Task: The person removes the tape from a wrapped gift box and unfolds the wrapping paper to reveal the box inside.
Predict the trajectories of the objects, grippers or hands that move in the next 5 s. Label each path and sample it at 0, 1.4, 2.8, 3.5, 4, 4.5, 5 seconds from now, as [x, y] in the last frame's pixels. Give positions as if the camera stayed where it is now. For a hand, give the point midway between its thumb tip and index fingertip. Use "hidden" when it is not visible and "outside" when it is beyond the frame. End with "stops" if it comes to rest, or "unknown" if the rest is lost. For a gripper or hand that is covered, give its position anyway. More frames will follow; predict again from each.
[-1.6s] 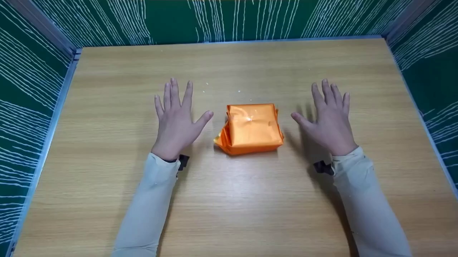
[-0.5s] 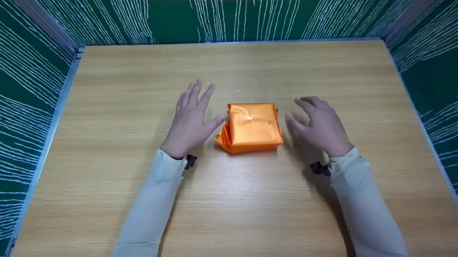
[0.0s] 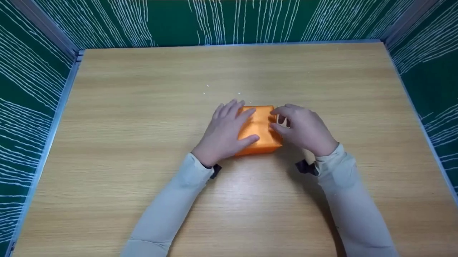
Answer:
right hand: [279, 121] [273, 128] [275, 125] [276, 126] stops

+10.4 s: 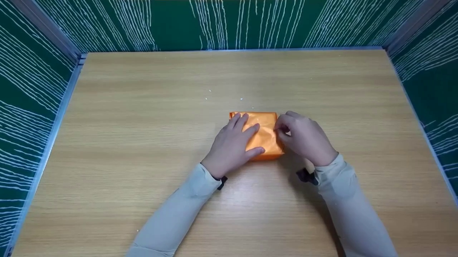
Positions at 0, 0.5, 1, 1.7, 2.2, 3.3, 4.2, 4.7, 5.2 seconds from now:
right hand: [286, 130] [290, 129] [286, 132] [288, 128] [291, 127] [276, 147] stops

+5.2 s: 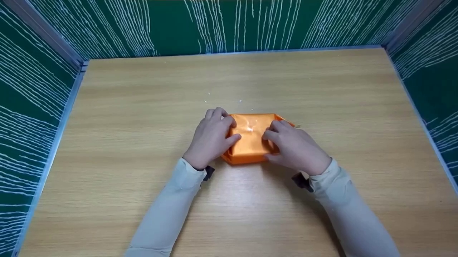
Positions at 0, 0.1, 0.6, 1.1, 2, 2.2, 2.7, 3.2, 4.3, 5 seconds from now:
left hand: [246, 130] [245, 128] [248, 127] [246, 128] [241, 125] [243, 128] [242, 122] [237, 119] [224, 120] [218, 130]

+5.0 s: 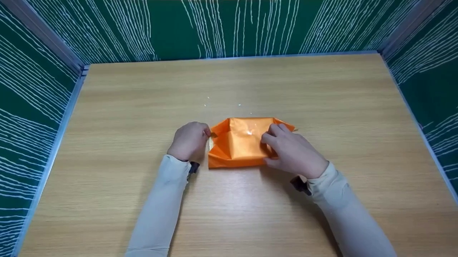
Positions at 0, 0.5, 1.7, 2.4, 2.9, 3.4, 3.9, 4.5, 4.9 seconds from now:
left hand: [218, 134] [229, 125] [253, 141] [253, 141] [254, 139] [253, 136] unknown
right hand: [273, 153] [273, 152] [276, 147] [273, 134] [258, 130] [259, 129] [255, 136] [261, 127] [256, 135]

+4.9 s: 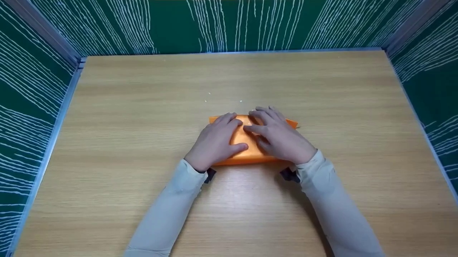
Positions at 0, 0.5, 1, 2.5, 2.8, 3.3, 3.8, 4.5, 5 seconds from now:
left hand: [254, 133] [254, 132] [254, 132] [247, 123] [247, 123] [253, 130] [256, 136] stops

